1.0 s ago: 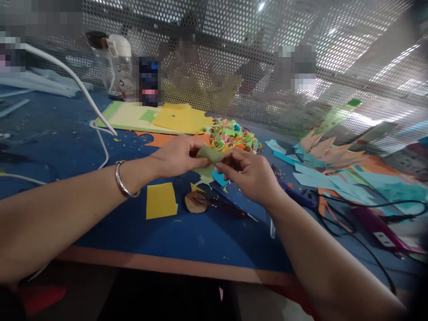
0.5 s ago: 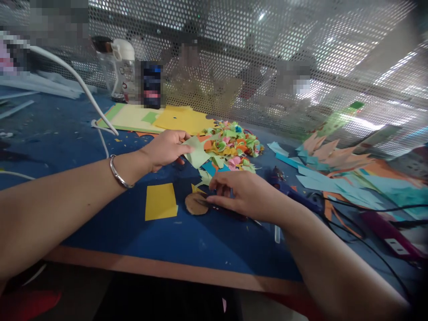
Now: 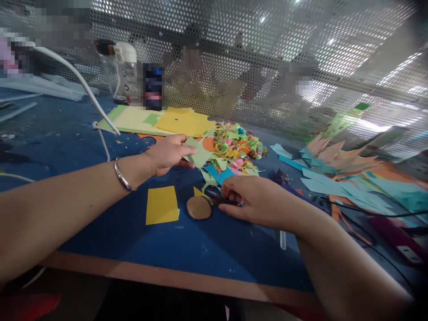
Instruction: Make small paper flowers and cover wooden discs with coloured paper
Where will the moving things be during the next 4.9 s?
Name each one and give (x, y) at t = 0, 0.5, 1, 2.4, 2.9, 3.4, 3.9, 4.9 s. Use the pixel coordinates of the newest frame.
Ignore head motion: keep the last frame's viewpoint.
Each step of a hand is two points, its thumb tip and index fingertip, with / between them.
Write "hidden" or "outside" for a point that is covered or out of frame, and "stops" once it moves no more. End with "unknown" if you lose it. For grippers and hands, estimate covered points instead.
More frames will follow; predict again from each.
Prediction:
light green paper piece: (197, 152) (203, 165) (203, 169) hidden hidden hidden hidden hidden
yellow paper square: (162, 205) (162, 205) (162, 205) (157, 210) (176, 210) (176, 210) (175, 212) (175, 215)
small yellow triangular paper scrap: (199, 193) (199, 193) (199, 193) (199, 193) (199, 193) (199, 193) (204, 194) (183, 177)
left hand: (200, 151)/(196, 147) (201, 161)/(202, 161) (216, 164)/(211, 163) (154, 191)/(161, 194) (189, 179)/(194, 176) (194, 192)/(193, 192) (195, 194)/(194, 190) (184, 212)/(187, 202)
right hand: (223, 204)/(226, 201) (222, 173)/(218, 167) (220, 173)/(218, 177) (248, 156)/(247, 158) (253, 149)/(252, 150) (248, 154)/(245, 153) (232, 168)/(232, 172) (253, 156)/(252, 160)

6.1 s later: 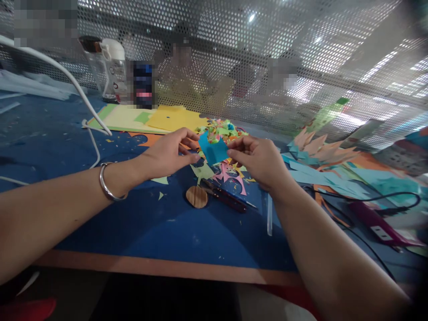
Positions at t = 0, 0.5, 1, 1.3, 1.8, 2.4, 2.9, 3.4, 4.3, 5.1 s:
blue paper piece: (213, 150) (193, 140) (192, 144) (196, 151) (198, 151) (202, 150) (204, 144) (206, 143) (197, 142) (189, 133)
round wooden disc: (197, 197) (197, 197) (202, 172) (204, 168) (204, 165) (205, 165) (206, 159) (207, 158) (198, 153) (192, 141)
dark red thread snips: (225, 197) (225, 197) (225, 197) (225, 197) (225, 197) (225, 197) (225, 197) (225, 197) (225, 197) (222, 180)
left hand: (199, 158)/(197, 142) (196, 144)/(193, 139) (200, 153)/(200, 151) (198, 154)/(200, 159) (205, 174)/(210, 169) (214, 171)/(216, 163) (213, 158)/(214, 160) (215, 160)/(215, 160) (207, 157)/(202, 152) (203, 142)/(197, 141)
right hand: (227, 154)/(227, 151) (199, 182)/(201, 173) (201, 182)/(193, 159) (207, 175)/(197, 152) (206, 174)/(199, 149) (212, 166)/(209, 153) (209, 165)/(211, 151) (209, 165)/(211, 152) (212, 168)/(218, 162) (224, 175)/(231, 178)

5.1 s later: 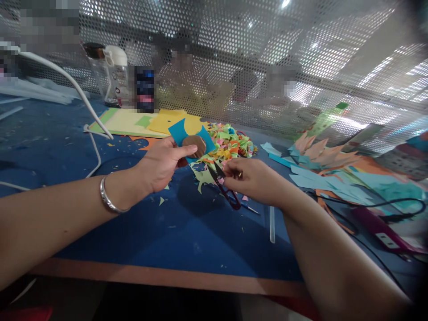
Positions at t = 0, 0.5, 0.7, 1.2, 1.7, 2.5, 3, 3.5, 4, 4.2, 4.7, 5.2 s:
blue paper piece: (191, 138) (203, 143) (202, 140) (199, 139) (191, 134) (195, 133) (197, 135) (198, 135) (197, 134) (196, 134) (196, 134) (195, 130)
round wooden disc: (194, 146) (204, 152) (204, 150) (202, 148) (199, 143) (201, 144) (204, 145) (204, 147) stops
dark red thread snips: (224, 185) (211, 175) (211, 177) (222, 170) (224, 165) (222, 157) (223, 156) (224, 154) (222, 154) (222, 153) stops
left hand: (204, 148)/(198, 146) (216, 152)/(210, 152) (218, 150)/(206, 154) (217, 148)/(207, 149) (210, 142)/(206, 141) (212, 144)/(207, 145) (213, 145)/(207, 150) (215, 148)/(207, 150) (215, 151)/(207, 142) (216, 150)/(207, 143) (216, 153)/(209, 144) (215, 152)/(209, 147)
right hand: (226, 180)/(232, 183) (215, 167)/(220, 169) (211, 163)/(213, 163) (222, 143)/(216, 161) (220, 145)/(216, 160) (221, 146)/(219, 161) (221, 146)/(223, 163) (221, 147)/(228, 165) (220, 149)/(232, 166) stops

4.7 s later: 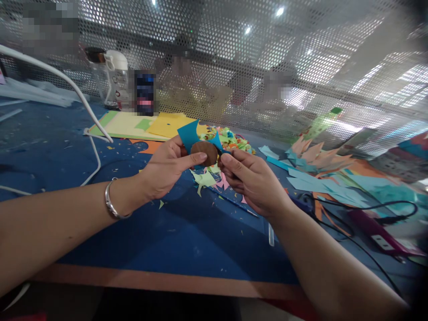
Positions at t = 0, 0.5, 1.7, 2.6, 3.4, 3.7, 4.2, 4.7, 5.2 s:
blue paper piece: (197, 138) (196, 134) (201, 138) (203, 138) (212, 145) (213, 145) (214, 145) (215, 149) (211, 146)
round wooden disc: (204, 154) (203, 154) (203, 157) (201, 158) (203, 162) (203, 162) (204, 163) (202, 164) (199, 159)
left hand: (217, 157)/(209, 148) (215, 156)/(209, 152) (212, 159)/(209, 155) (208, 162)/(204, 151) (209, 166)/(206, 160) (210, 165)/(205, 161) (210, 166)/(209, 160) (208, 168)/(209, 161) (206, 163)/(205, 156)

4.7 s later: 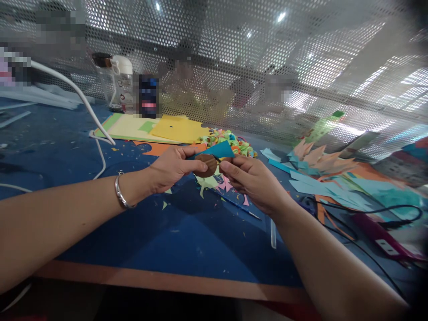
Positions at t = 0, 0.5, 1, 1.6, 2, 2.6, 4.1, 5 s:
blue paper piece: (218, 151) (214, 148) (216, 155) (209, 143) (214, 147) (213, 154) (207, 153) (206, 155)
round wooden disc: (205, 166) (202, 160) (208, 162) (198, 150) (203, 156) (207, 163) (207, 164) (206, 167)
dark red thread snips: (221, 163) (221, 160) (228, 157) (226, 157) (222, 160) stops
left hand: (211, 169)/(212, 162) (210, 164)/(208, 158) (217, 172)/(212, 154) (208, 154)/(205, 150) (213, 159)/(212, 155) (217, 168)/(216, 165) (213, 172)/(212, 169) (214, 176)/(216, 171)
right hand: (218, 162)/(228, 176) (220, 161)/(226, 174) (214, 166)/(219, 170) (226, 152)/(221, 168) (221, 156)/(220, 171) (221, 158)/(226, 175) (221, 161)/(226, 178) (220, 163)/(227, 180)

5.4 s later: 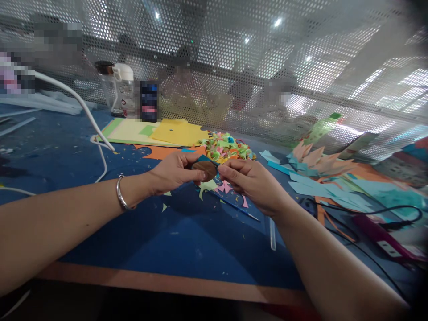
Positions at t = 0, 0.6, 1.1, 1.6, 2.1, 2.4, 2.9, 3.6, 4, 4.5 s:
blue paper piece: (204, 159) (208, 158) (207, 153) (206, 150) (207, 150) (207, 150) (213, 156) (215, 159) (215, 160) (214, 165)
round wooden disc: (204, 170) (206, 168) (202, 162) (199, 157) (200, 158) (199, 156) (206, 166) (206, 168) stops
dark red thread snips: (219, 166) (224, 162) (224, 156) (219, 161) (219, 162) (218, 161) (221, 165) (221, 167) stops
left hand: (212, 179)/(214, 175) (216, 176)/(210, 168) (213, 162)/(209, 164) (209, 157)/(204, 158) (209, 159)/(208, 157) (208, 155)/(204, 158) (216, 169)/(214, 171) (218, 171)/(210, 177) (217, 172)/(207, 178) (218, 175)/(210, 180)
right hand: (217, 167)/(225, 183) (213, 171)/(217, 175) (219, 160)/(219, 171) (220, 158)/(219, 179) (219, 159)/(221, 180) (219, 160)/(222, 180) (219, 161)/(222, 181) (218, 163)/(226, 183) (218, 164)/(230, 184) (218, 164)/(230, 184)

